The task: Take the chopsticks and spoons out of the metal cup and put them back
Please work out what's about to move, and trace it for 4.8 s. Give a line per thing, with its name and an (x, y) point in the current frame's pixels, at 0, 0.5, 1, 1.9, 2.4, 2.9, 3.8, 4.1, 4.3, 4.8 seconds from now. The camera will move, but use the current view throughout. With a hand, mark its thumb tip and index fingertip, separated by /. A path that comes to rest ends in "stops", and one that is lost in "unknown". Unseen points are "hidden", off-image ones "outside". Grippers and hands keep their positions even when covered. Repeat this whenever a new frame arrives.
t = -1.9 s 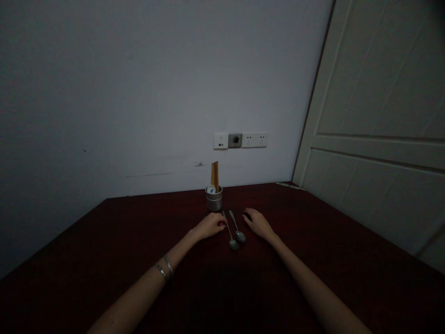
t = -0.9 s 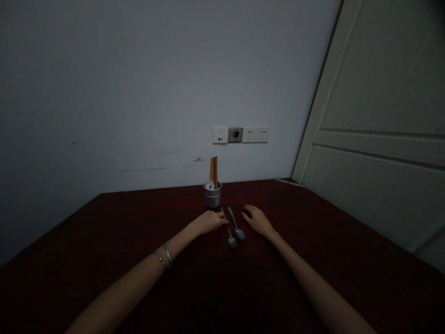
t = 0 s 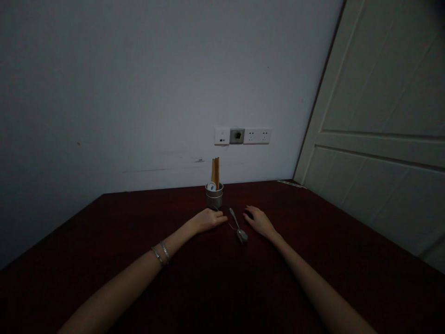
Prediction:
long metal spoon with round bowl: (229, 225) (223, 199) (219, 190) (219, 196) (217, 196) (221, 164) (218, 182) stops
left hand: (222, 221)/(226, 220) (223, 203)/(225, 201) (222, 197)/(221, 197) (221, 201)/(220, 204) (219, 200)/(218, 200) (196, 193)/(198, 194) (197, 199)/(199, 204) stops
right hand: (245, 214)/(244, 209) (245, 214)/(244, 209) (245, 214)/(243, 210) (220, 187)/(219, 187) (216, 188)/(216, 190) (223, 156)/(223, 158) (219, 181)/(218, 183) stops

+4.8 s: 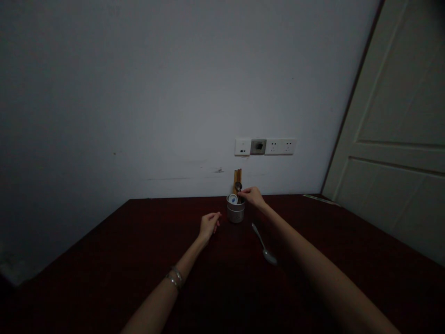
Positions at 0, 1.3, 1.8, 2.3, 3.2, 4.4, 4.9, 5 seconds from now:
left hand: (220, 212)/(222, 218) (222, 214)/(223, 219) (222, 214)/(223, 220) (222, 214)/(223, 220) (222, 215)/(219, 226) (262, 242)/(267, 242) (261, 243)/(262, 244) (261, 241)/(262, 242)
right hand: (239, 194)/(239, 196) (240, 195)/(239, 196) (240, 195)/(239, 196) (241, 194)/(240, 195) (269, 230)/(267, 230) stops

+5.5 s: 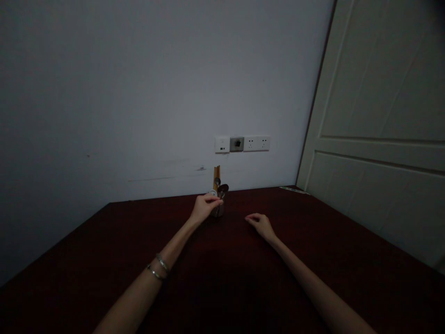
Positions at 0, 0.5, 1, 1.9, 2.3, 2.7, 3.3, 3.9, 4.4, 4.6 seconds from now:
metal spoon with oval bowl: (219, 199) (205, 201) (207, 203) (210, 205) (210, 204) (215, 179) (220, 180) (220, 192) stops
left hand: (222, 201)/(222, 202) (208, 200)/(207, 201) (210, 202)/(209, 203) (214, 205)/(212, 207) (214, 205)/(213, 204) (199, 200)/(200, 198) (194, 208)/(195, 210) (196, 210)/(197, 211) stops
right hand: (247, 218)/(246, 219) (247, 219)/(245, 220) (241, 209)/(241, 210) (212, 182)/(212, 182) (211, 184)/(211, 185) (219, 158)/(220, 160) (221, 163)/(222, 165) (218, 181)/(220, 183) stops

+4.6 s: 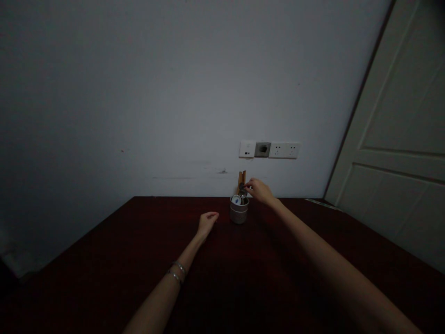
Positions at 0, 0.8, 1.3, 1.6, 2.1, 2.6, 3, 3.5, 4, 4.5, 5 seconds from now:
left hand: (219, 214)/(219, 214) (219, 216)/(220, 216) (218, 218)/(220, 216) (217, 219)/(220, 216) (217, 219)/(220, 217) (216, 219)/(219, 217) (217, 220)/(219, 218) (218, 218)/(218, 216) (241, 210)/(226, 197) (247, 207)/(233, 195) (247, 206)/(239, 198)
right hand: (245, 188)/(244, 188) (247, 189)/(244, 187) (249, 189)/(245, 184) (257, 199)/(253, 193) (265, 230)/(266, 218) (267, 235)/(266, 225) (268, 235)/(265, 227) stops

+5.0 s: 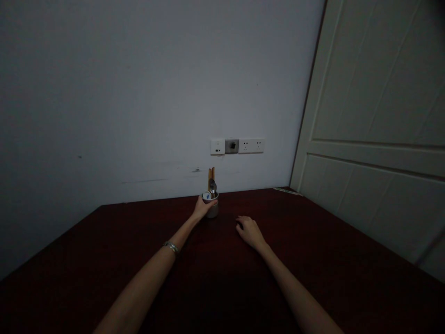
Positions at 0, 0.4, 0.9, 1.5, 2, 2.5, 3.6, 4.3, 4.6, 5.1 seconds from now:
long metal spoon with round bowl: (212, 186) (206, 181) (157, 183) (83, 214) (76, 219) stops
metal spoon with oval bowl: (213, 193) (208, 188) (161, 192) (98, 215) (97, 219) (97, 219) (81, 222) (125, 213) (114, 231) (105, 237)
metal cup: (211, 207) (206, 203) (157, 208) (90, 239) (90, 241) (89, 242) (86, 243) stops
white ceramic soup spoon: (207, 197) (200, 191) (149, 197) (76, 230) (72, 235) stops
left hand: (216, 201)/(210, 195) (211, 196)/(204, 191) (163, 199)/(155, 195) (100, 228)/(86, 226) (101, 232)/(84, 228) (100, 235)/(82, 231) stops
right hand: (238, 225)/(235, 220) (239, 225)/(236, 221) (239, 226)/(237, 221) (239, 227)/(238, 221) (240, 228)/(239, 221) (194, 214)/(192, 208) (101, 215)/(101, 218) (148, 203)/(147, 206) (141, 219)/(141, 223) (138, 227)/(142, 227)

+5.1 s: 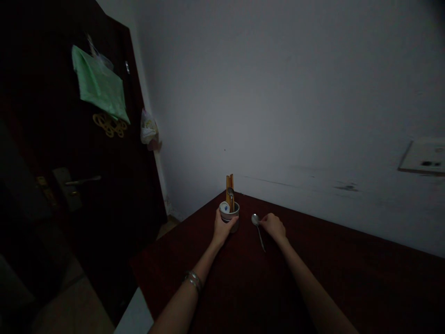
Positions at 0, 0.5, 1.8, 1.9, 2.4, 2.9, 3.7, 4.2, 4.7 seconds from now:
white ceramic soup spoon: (225, 208) (225, 208) (225, 207) (225, 207) (229, 195) (236, 177) (244, 183) (271, 205) (270, 205)
left hand: (237, 217)/(226, 205) (236, 218)/(226, 206) (224, 203)/(225, 204) (224, 203)/(225, 205) (228, 187)/(228, 189) (231, 165)/(232, 168) (235, 173)/(235, 173) (226, 179)/(229, 182) (224, 180)/(227, 182)
right hand: (260, 222)/(262, 224) (234, 212)/(238, 201) (229, 217)/(232, 205) (229, 217)/(232, 205) (229, 217)/(233, 205) (234, 220)/(237, 204) (252, 195)/(251, 197) (271, 210)/(274, 211) unknown

